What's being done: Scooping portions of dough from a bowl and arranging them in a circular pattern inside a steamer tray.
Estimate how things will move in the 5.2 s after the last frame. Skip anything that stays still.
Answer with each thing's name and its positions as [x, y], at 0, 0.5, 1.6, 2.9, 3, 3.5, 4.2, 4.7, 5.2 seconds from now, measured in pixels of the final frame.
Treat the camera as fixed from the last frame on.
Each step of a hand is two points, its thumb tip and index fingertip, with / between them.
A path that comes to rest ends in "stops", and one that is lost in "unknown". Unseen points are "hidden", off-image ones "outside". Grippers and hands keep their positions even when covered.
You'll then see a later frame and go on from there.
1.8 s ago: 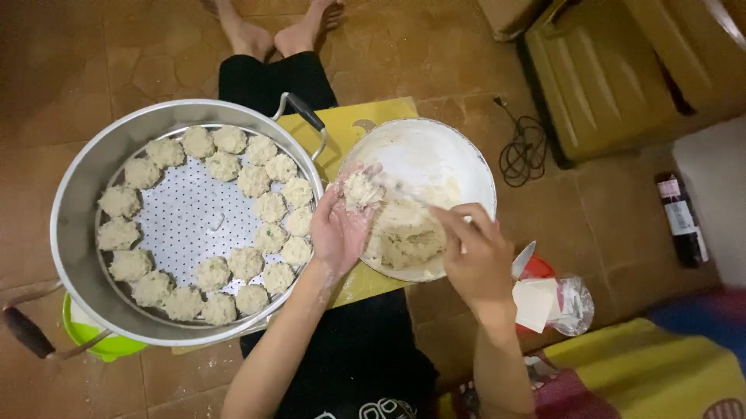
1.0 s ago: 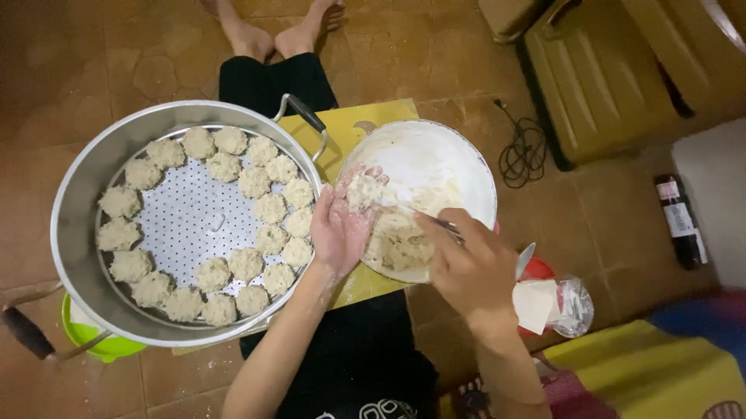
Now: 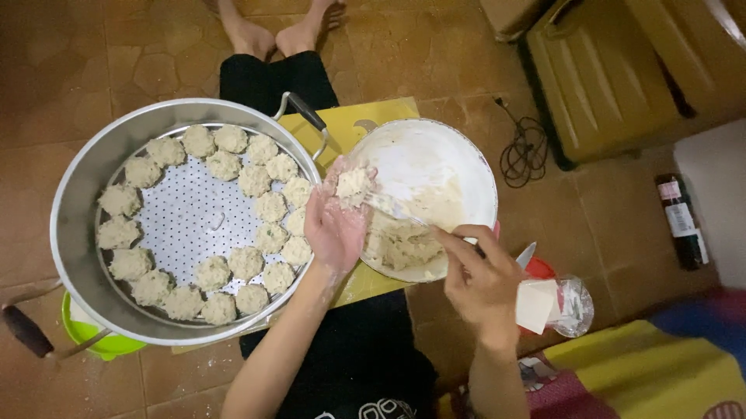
left hand: [313, 183]/[341, 156] [321, 186]/[350, 162] [325, 188]/[350, 162] [328, 187]/[360, 163] [328, 188]/[357, 162] [321, 184]/[342, 152] [320, 189]/[350, 164] [320, 190]/[328, 152] [320, 184]/[342, 151]
right hand: [458, 242]/[433, 235] [441, 249]/[416, 240] [449, 248]/[429, 237] [441, 239]/[406, 220] [453, 242]/[417, 217] [454, 246]/[426, 235] [452, 242]/[431, 228] [437, 243]/[413, 232] [449, 250]/[428, 239]

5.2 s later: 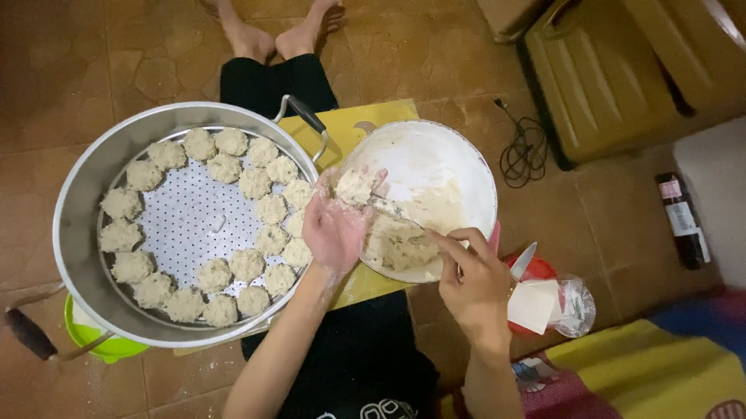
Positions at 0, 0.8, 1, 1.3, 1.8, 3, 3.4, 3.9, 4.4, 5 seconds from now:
metal fork: [414, 223] [411, 227] [406, 232] [414, 233] [410, 221] [408, 236] [419, 218] [410, 221] [411, 213] [403, 205]
right hand: [448, 251]/[428, 240] [440, 252]/[414, 239] [432, 254]/[410, 244] [445, 252]/[424, 238] [444, 250]/[420, 230] [446, 257]/[418, 239] [454, 251]/[429, 230] [439, 248]/[415, 231] [443, 246]/[417, 223] [440, 232]/[407, 214]

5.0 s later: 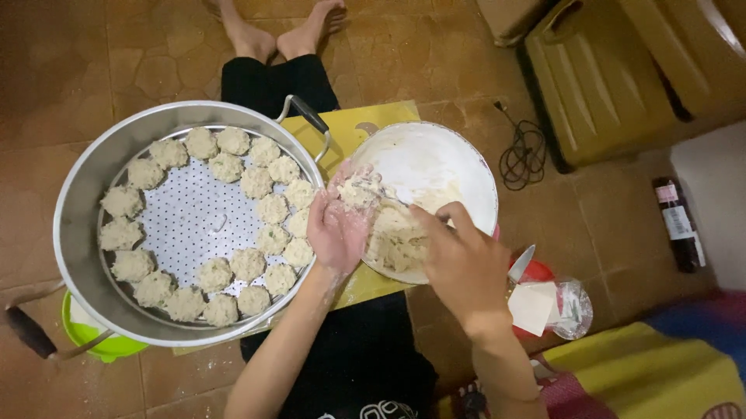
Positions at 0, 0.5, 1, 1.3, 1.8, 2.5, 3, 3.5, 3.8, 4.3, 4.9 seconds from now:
metal fork: [407, 206] [412, 219] [420, 230] [409, 229] [422, 233] [420, 228] [419, 243] [424, 226] [418, 229] [411, 232] [415, 243]
left hand: [322, 188]/[345, 158] [316, 188]/[349, 157] [319, 187]/[343, 162] [320, 189]/[347, 161] [320, 193]/[339, 155] [317, 199]/[356, 163] [313, 197]/[341, 158] [332, 189]/[341, 167] [312, 189]/[340, 156] [313, 188]/[350, 156] [306, 195]/[325, 156]
right hand: [443, 233]/[410, 215] [447, 245]/[419, 232] [449, 255]/[429, 242] [439, 254]/[414, 240] [453, 257]/[435, 239] [453, 255]/[431, 237] [442, 263]/[426, 247] [458, 253]/[436, 232] [452, 258]/[432, 238] [445, 257]/[421, 239] [443, 263]/[425, 245]

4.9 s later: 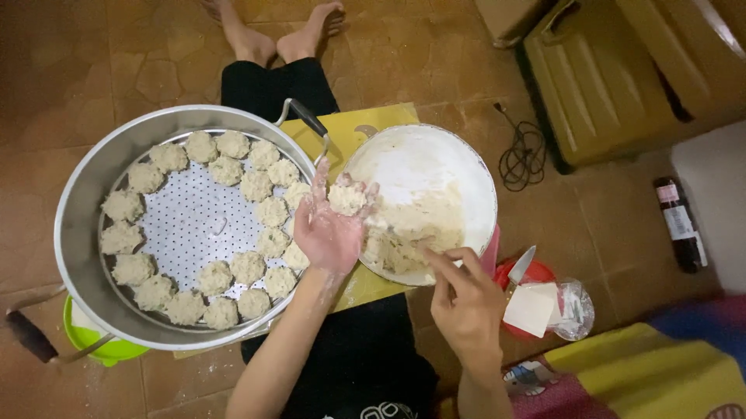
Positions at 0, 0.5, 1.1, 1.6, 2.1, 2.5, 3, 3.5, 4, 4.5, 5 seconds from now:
pale dough ball: [346, 199] [361, 192] [351, 191] [351, 195] [358, 191] [356, 197] [356, 196] [359, 200] [344, 224] [338, 236] [334, 239]
metal fork: [414, 244] [420, 234] [407, 238] [417, 233] [417, 231] [423, 227] [415, 214] [419, 216] [409, 244] [406, 254] [415, 260]
left hand: [305, 197]/[325, 158] [309, 199]/[347, 196] [305, 202]/[346, 164] [307, 200]/[323, 160] [308, 204]/[345, 186] [316, 195]/[337, 159] [322, 194]/[344, 162] [324, 191]/[351, 163] [312, 207]/[351, 186] [312, 214]/[352, 205] [307, 218]/[349, 211]
right hand: [442, 265]/[424, 247] [450, 261]/[428, 241] [438, 266]/[417, 245] [448, 263]/[428, 242] [447, 261]/[426, 238] [450, 254]/[435, 234] [443, 242]/[422, 225] [449, 241]/[428, 226] [457, 266]/[417, 245] [453, 273]/[412, 255] [466, 278]/[433, 265]

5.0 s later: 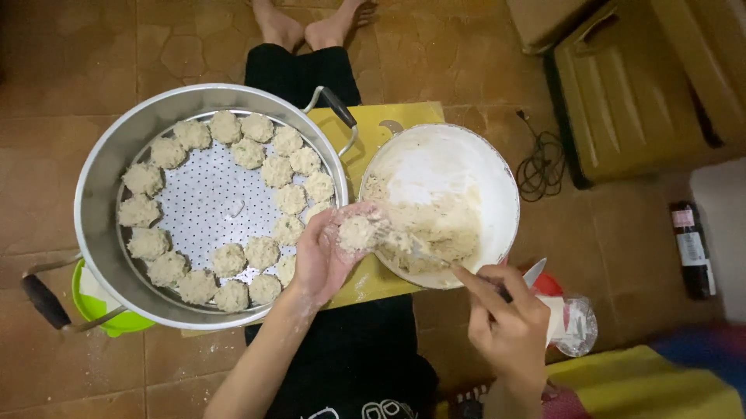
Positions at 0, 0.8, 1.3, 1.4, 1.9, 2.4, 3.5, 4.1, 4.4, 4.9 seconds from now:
pale dough ball: [356, 233] [374, 222] [376, 235] [377, 237] [365, 236] [363, 242] [342, 250] [335, 230] [344, 233] [341, 235]
metal fork: [438, 262] [443, 254] [439, 264] [437, 266] [451, 269] [437, 267] [429, 267] [411, 270] [416, 273] [420, 269]
left hand: [331, 209]/[373, 206] [343, 212]/[380, 182] [335, 214]/[374, 184] [342, 215]/[375, 186] [331, 211]/[369, 189] [335, 223]/[368, 200] [317, 219]/[358, 210] [297, 228]/[323, 186] [307, 236]/[341, 188] [310, 236]/[333, 193]
right hand: [490, 285]/[457, 269] [464, 275]/[451, 256] [457, 280]/[445, 266] [457, 281]/[443, 268] [477, 289]/[468, 274] [460, 292]/[446, 273] [469, 291]/[442, 273] [442, 292]/[428, 275] [455, 299]/[439, 279] [457, 299]/[437, 276]

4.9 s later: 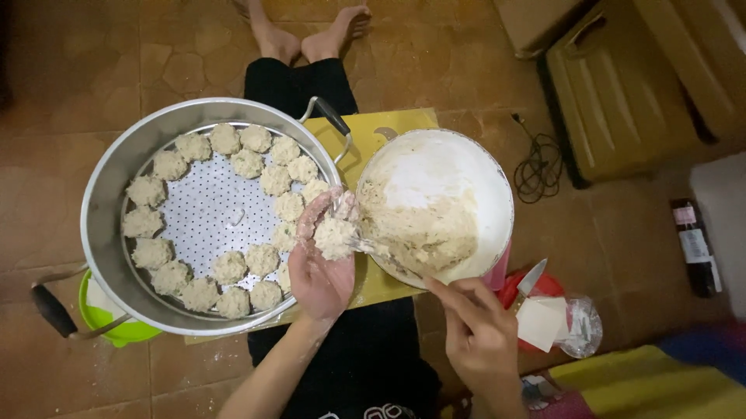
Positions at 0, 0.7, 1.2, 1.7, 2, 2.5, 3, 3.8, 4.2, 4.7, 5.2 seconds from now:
pale dough ball: [335, 237] [327, 245] [336, 245] [341, 241] [339, 241] [344, 244] [328, 233] [267, 237] [183, 225] [203, 190] [206, 186]
metal fork: [413, 270] [408, 263] [433, 257] [425, 260] [420, 266] [412, 247] [392, 271] [370, 266] [400, 243] [404, 222] [402, 221]
left hand: [304, 239]/[325, 198] [294, 263]/[316, 211] [303, 218]/[352, 202] [314, 224]/[350, 201] [317, 225]/[348, 201] [314, 226]/[353, 202] [280, 237]/[291, 187] [243, 232]/[247, 198] [188, 231]/[189, 199] [214, 199]/[206, 187] [210, 181]/[200, 180]
right hand: [450, 298]/[429, 276] [456, 296]/[423, 274] [495, 274]/[446, 260] [470, 278]/[432, 259] [475, 283]/[429, 269] [463, 273]/[426, 254] [438, 294]/[410, 275] [420, 288]/[389, 277] [428, 263]/[411, 246] [432, 244]/[418, 226] [430, 241]/[417, 225]

